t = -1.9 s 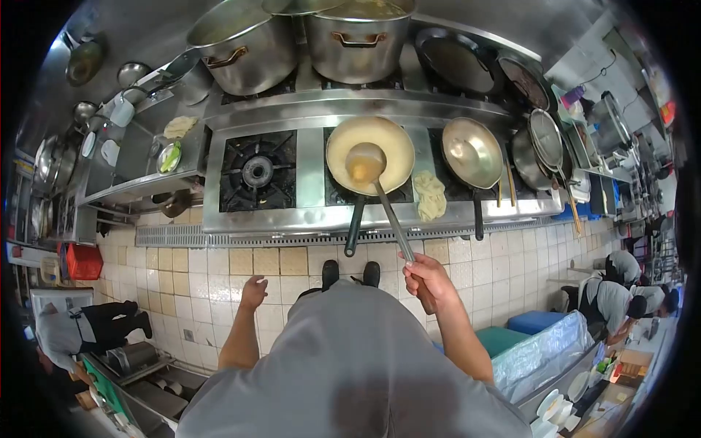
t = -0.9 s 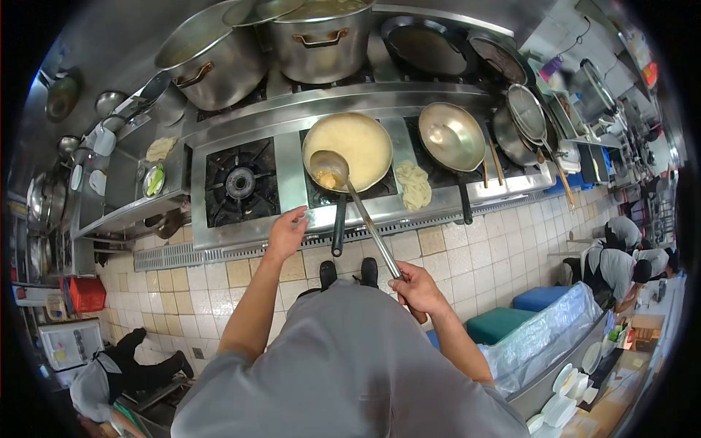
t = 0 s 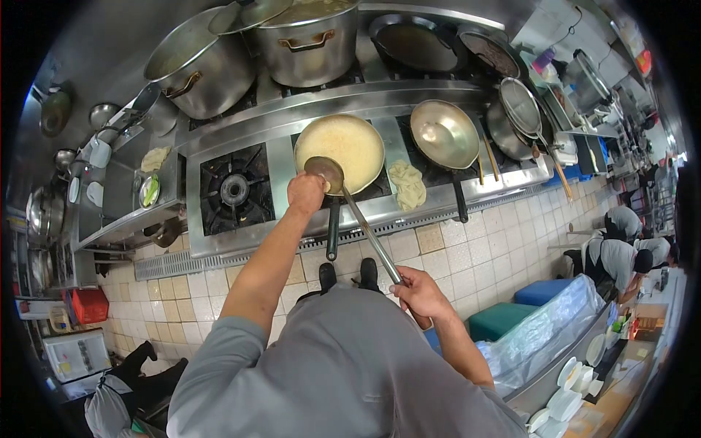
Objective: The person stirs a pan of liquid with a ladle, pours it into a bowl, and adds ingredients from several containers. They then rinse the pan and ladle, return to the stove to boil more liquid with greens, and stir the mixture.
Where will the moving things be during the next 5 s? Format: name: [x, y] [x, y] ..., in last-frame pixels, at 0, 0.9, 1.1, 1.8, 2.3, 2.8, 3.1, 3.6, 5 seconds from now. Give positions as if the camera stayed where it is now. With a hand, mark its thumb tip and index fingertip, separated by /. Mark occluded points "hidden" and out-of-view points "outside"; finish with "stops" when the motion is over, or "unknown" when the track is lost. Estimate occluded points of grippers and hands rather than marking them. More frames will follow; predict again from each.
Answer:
long metal ladle with wooden handle: [360, 218] [355, 201] [349, 208] [349, 208] [352, 214] [356, 213] [357, 215] [360, 215] [399, 159]
left hand: [321, 186]/[321, 186] [231, 316]/[226, 310] [240, 331]/[239, 326] [247, 286]/[249, 279] [257, 281]/[253, 274] [269, 263]/[266, 254] [280, 255]/[278, 244] [314, 192]/[314, 185] [413, 204]/[411, 200]
right hand: [392, 289]/[386, 277] [373, 239]/[367, 235] [376, 247]/[365, 244] [379, 262]/[371, 252] [382, 279]/[375, 266] [389, 285]/[382, 266] [390, 287]/[383, 266] [394, 287]/[386, 270] [425, 213]/[421, 194]

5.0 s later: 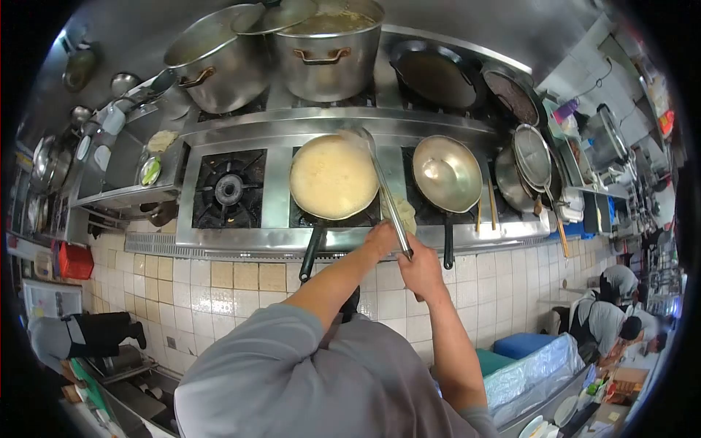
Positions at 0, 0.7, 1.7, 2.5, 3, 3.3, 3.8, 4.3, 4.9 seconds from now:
long metal ladle with wooden handle: [387, 195] [360, 225] [140, 309] [144, 362] [159, 370] [156, 350] [195, 383] [206, 412] [201, 418]
left hand: [399, 241]/[398, 236] [226, 370]/[220, 364] [171, 322]/[173, 318] [153, 359]/[157, 365] [172, 361]/[168, 365] [159, 346]/[161, 352] [198, 371]/[199, 377] [197, 397]/[198, 400] [208, 408]/[212, 407]
right hand: [403, 256]/[403, 236] [375, 285]/[372, 279] [206, 327]/[208, 323] [337, 321]/[341, 318] [322, 357]/[325, 363] [346, 361]/[344, 365] [353, 312]/[357, 312] [392, 237]/[402, 229] [354, 300]/[358, 293]

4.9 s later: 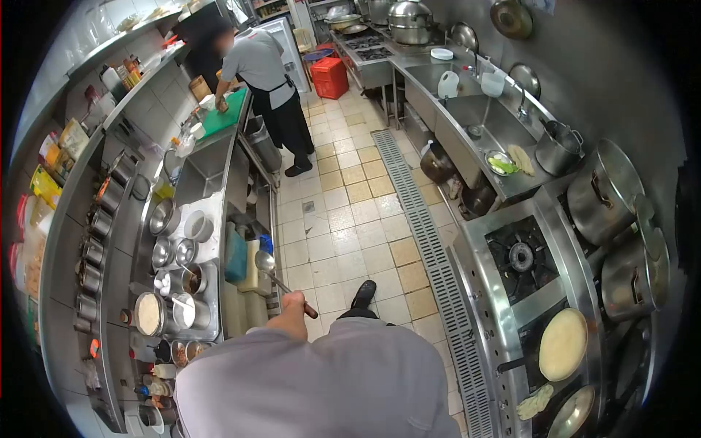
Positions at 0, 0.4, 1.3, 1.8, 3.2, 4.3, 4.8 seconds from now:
long metal ladle with wooden handle: [280, 285] [267, 219] [236, 142] [238, 141] [564, 403] [555, 388] [551, 388]
left hand: [298, 294]/[302, 298] [281, 221]/[284, 228] [243, 144]/[244, 147] [242, 144]/[244, 148] [498, 406]/[507, 397] [400, 301]/[398, 296] [378, 306]/[375, 302]
right hand: [467, 403]/[471, 402] [443, 397]/[444, 396] [422, 351]/[423, 351] [416, 347]/[414, 349] [508, 428]/[515, 422] [526, 413]/[527, 404] [521, 411]/[520, 405]

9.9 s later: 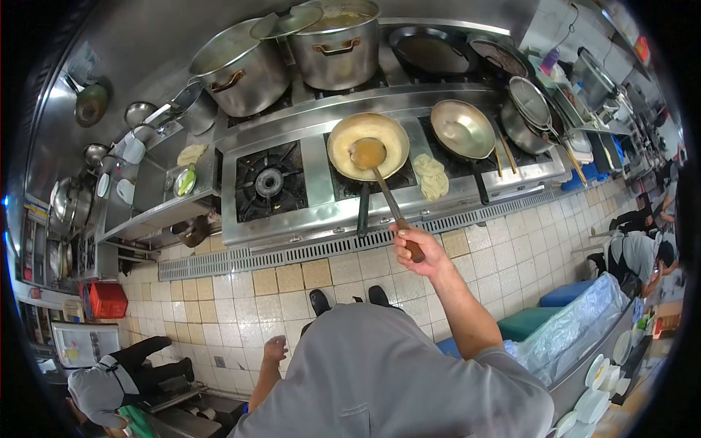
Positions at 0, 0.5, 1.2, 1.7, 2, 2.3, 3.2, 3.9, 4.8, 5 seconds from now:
long metal ladle with wooden handle: [387, 193] [400, 186] [378, 195] [380, 195] [383, 193] [384, 194] [404, 181] [382, 193] [395, 185] [392, 188]
right hand: [404, 232]/[396, 230] [406, 229]/[401, 224] [400, 237]/[394, 234] [400, 239]/[393, 235] [400, 240]/[394, 236] [402, 245]/[396, 238] [408, 222]/[408, 220] [399, 236]/[394, 232] stops

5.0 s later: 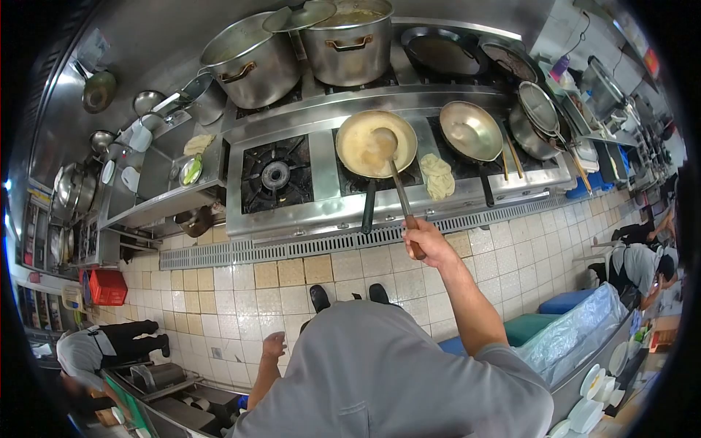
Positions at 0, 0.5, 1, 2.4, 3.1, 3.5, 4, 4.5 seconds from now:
long metal ladle with wooden handle: [399, 185] [393, 191] [400, 182] [396, 179] [392, 178] [402, 178] [416, 176] [389, 188]
right hand: [405, 233]/[403, 227] [417, 227]/[409, 226] [413, 231]/[407, 225] [414, 222]/[405, 216] [419, 220]/[404, 214] [415, 227]/[406, 221] [420, 226]/[419, 217] [413, 228]/[403, 226]

